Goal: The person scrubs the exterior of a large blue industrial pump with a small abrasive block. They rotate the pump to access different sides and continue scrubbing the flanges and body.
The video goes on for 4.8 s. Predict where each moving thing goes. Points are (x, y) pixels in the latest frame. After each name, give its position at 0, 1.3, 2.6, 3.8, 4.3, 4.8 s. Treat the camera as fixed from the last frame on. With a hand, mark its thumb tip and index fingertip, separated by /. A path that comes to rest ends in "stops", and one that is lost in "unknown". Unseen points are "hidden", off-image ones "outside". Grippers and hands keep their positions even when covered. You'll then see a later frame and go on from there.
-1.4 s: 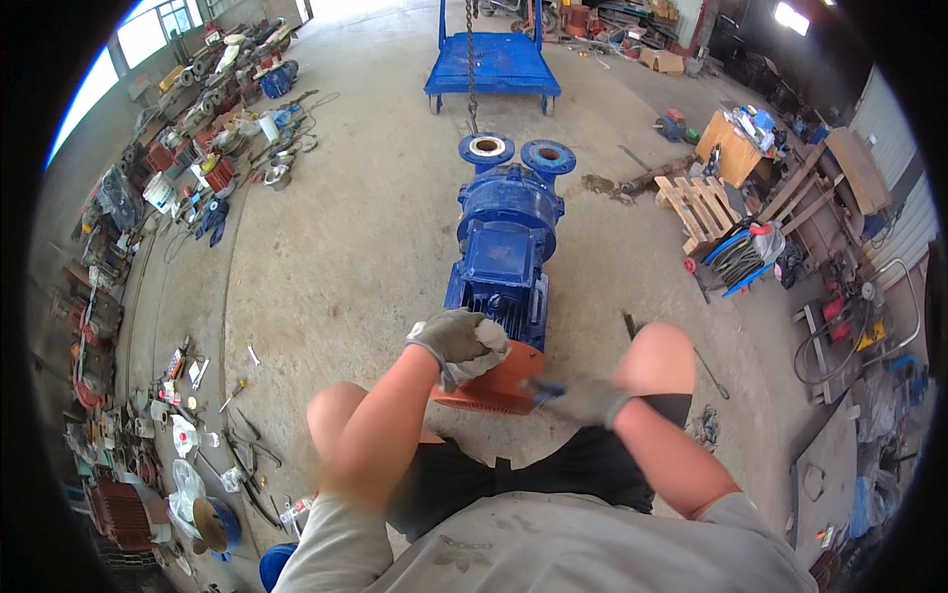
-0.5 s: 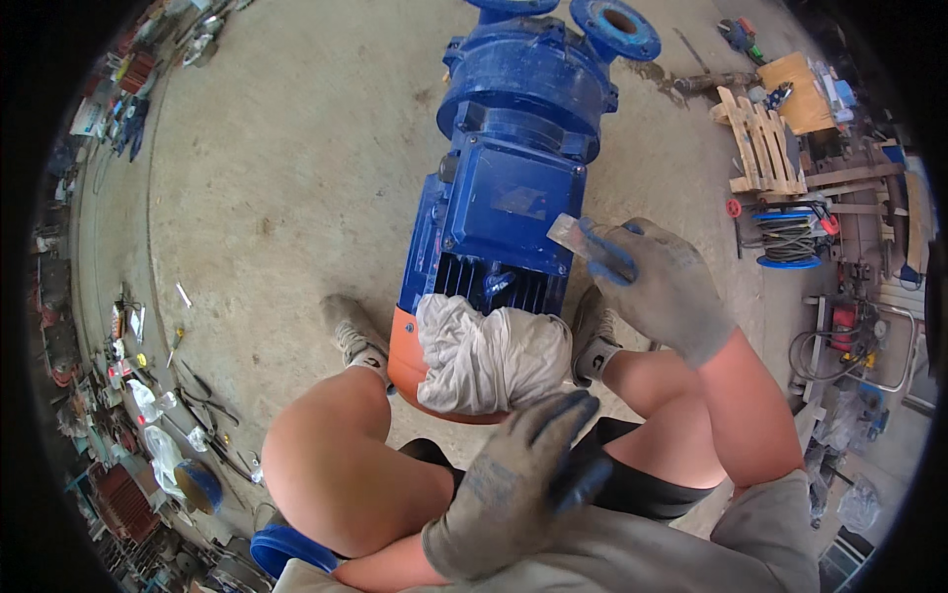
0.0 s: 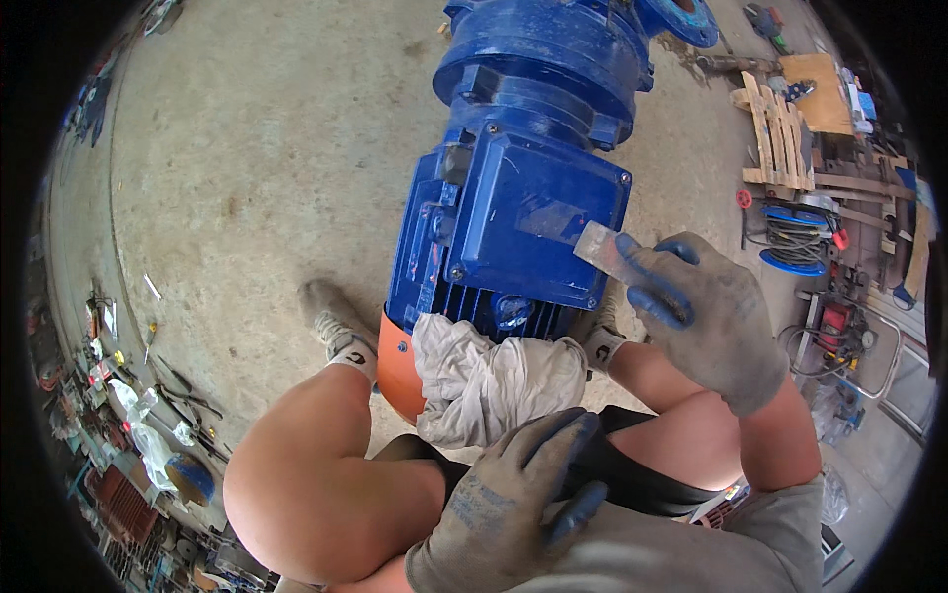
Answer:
blue-handled metal scraper: (622, 261) (602, 255) (592, 249) (591, 248) (578, 239) (612, 253)
left hand: (599, 494)/(597, 417) (549, 501)/(493, 396) (564, 526)/(533, 424) (574, 507)/(548, 413) (588, 516)/(562, 420) (580, 514)/(559, 418)
right hand: (644, 299)/(635, 245) (619, 293)/(608, 251) (604, 278)/(597, 241) (600, 273)/(587, 241) (592, 273)/(583, 230) (619, 283)/(613, 239)

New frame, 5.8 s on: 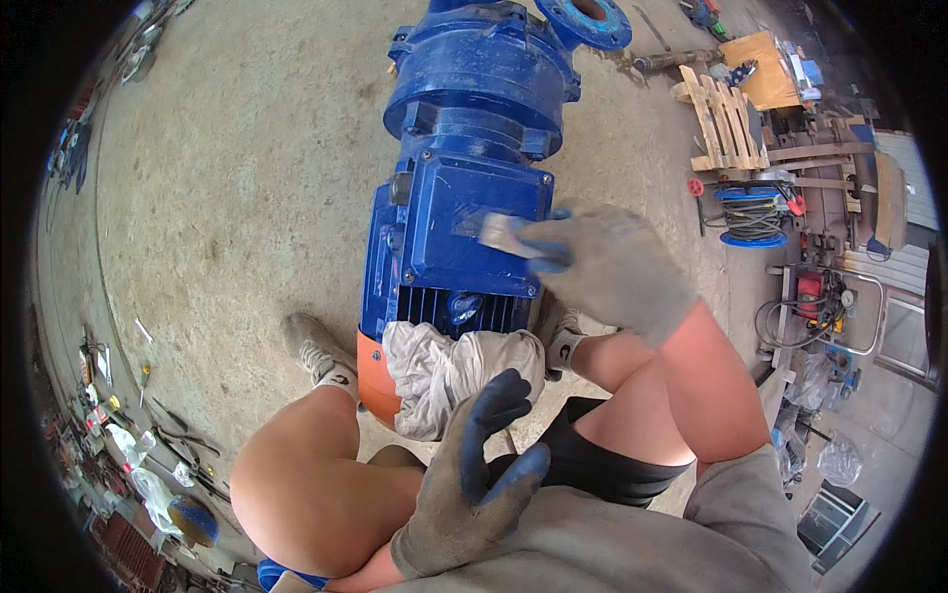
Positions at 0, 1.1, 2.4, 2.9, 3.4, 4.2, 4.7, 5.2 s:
blue-handled metal scraper: (520, 240) (483, 236) (674, 111) (668, 107) (680, 133) (621, 256) (537, 251) (524, 245)
left hand: (546, 465)/(508, 387) (541, 464)/(504, 385) (460, 300)/(450, 229) (478, 182)/(457, 110) (487, 178)/(464, 111) (519, 403)/(497, 343) (582, 437)/(568, 389) (523, 431)/(511, 374)
right hand: (537, 255)/(526, 225) (513, 263)/(501, 233) (681, 134)/(669, 103) (675, 130)/(662, 118) (689, 158)/(674, 145) (627, 265)/(600, 251) (556, 267)/(542, 239) (539, 268)/(533, 243)

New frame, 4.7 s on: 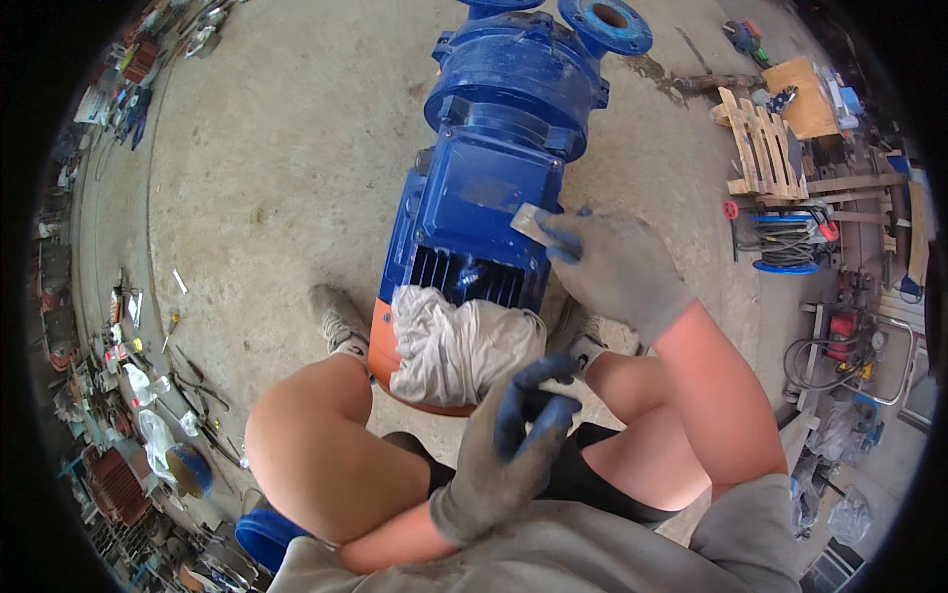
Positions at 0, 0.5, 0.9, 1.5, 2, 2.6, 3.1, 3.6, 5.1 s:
blue-handled metal scraper: (545, 231) (531, 223) (495, 206) (526, 214) (527, 216) (508, 207) (497, 208) (488, 206) (665, 120)
left hand: (561, 408)/(556, 361) (497, 386)/(501, 336) (502, 371)/(502, 323) (515, 379)/(515, 336) (510, 382)/(513, 342) (511, 387)/(514, 339) (514, 389)/(515, 341) (512, 389)/(514, 340) (503, 268)/(519, 199)
right hand: (560, 246)/(552, 222) (542, 244)/(541, 222) (524, 232)/(514, 213) (538, 230)/(533, 213) (541, 233)/(533, 215) (531, 227)/(516, 208) (528, 231)/(517, 209) (518, 230)/(508, 206) (671, 146)/(669, 123)

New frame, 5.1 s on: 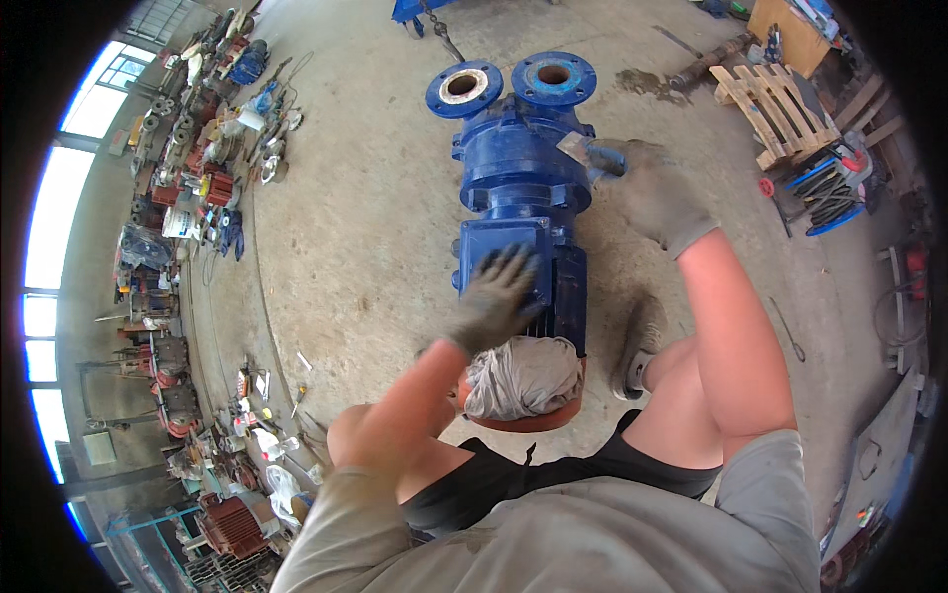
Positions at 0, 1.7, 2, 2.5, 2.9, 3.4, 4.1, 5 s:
blue-handled metal scraper: (592, 156) (585, 185) (603, 133) (529, 117) (504, 110) (499, 119) (518, 108) (502, 126)
left hand: (537, 308)/(534, 253) (518, 226)/(491, 193) (508, 199)/(474, 173) (416, 89)/(426, 106) (433, 95)/(445, 118) stops
right hand: (599, 176)/(602, 154) (581, 184)/(584, 179) (597, 145)/(596, 127) (532, 130)/(527, 107) (503, 121)/(505, 106) (491, 132)/(503, 112) (509, 120)/(518, 99) (491, 137)/(507, 121)

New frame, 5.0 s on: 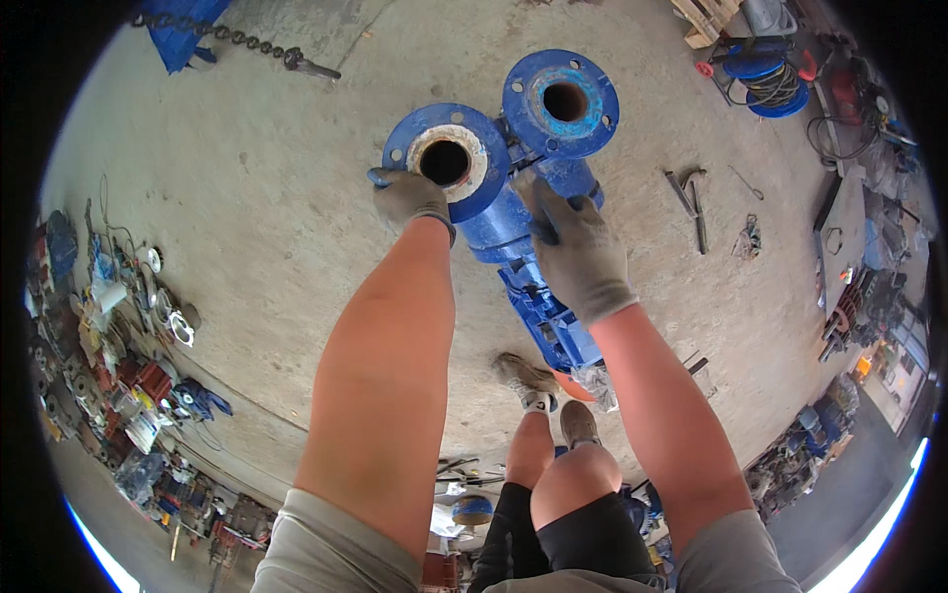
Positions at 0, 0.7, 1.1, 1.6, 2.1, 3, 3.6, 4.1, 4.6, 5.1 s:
blue-handled metal scraper: (536, 205) (482, 205) (542, 191) (535, 146) (528, 108) (525, 117) (532, 102) (516, 125) (526, 92) (476, 69)
left hand: (369, 166)/(397, 178) (363, 184)/(391, 202) (360, 183)/(376, 214) (373, 204)/(355, 232) (356, 195)/(387, 226) (365, 191)/(384, 224) (364, 210)/(360, 236) (361, 194)/(391, 222) (364, 197)/(379, 224) (371, 190)/(381, 222)
right hand: (536, 230)/(534, 192) (480, 235)/(487, 194) (523, 203)/(544, 170) (533, 169)/(537, 134) (525, 132)/(534, 98) (506, 144)/(530, 111) (513, 125)/(542, 85) (505, 129)/(527, 103) (517, 91)/(533, 79) (459, 89)/(488, 60)

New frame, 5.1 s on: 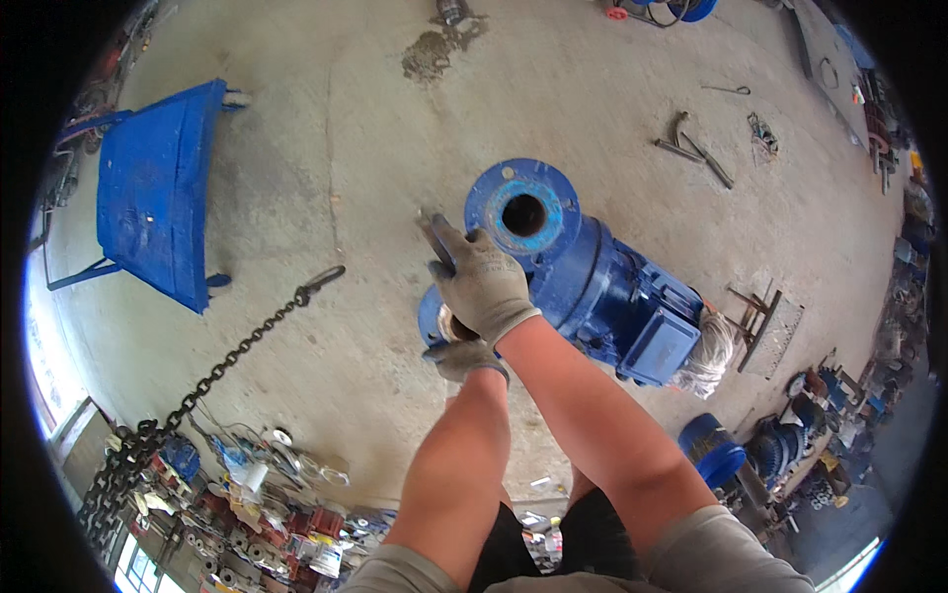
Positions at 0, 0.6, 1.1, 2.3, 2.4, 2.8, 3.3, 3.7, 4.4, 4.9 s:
blue-handled metal scraper: (437, 239) (515, 113) (555, 211) (644, 240) (628, 227) (567, 235) (536, 263) (549, 243) (564, 224) (567, 228)
left hand: (429, 337)/(452, 349) (439, 353)/(428, 363) (444, 355)/(421, 365) (452, 304)/(471, 288) (452, 302)/(472, 285) (422, 314)/(456, 300) (508, 274)/(515, 236) (538, 182)/(537, 184) (500, 141)/(506, 146) (504, 147)/(512, 164)
right hand: (437, 267)/(440, 221) (495, 119)/(494, 116) (543, 232)/(554, 182) (611, 262)/(660, 213) (601, 254)/(651, 199) (534, 260)/(548, 232) (512, 301)/(530, 249) (537, 271)/(577, 218) (556, 246)/(567, 217) (561, 242)/(563, 214)

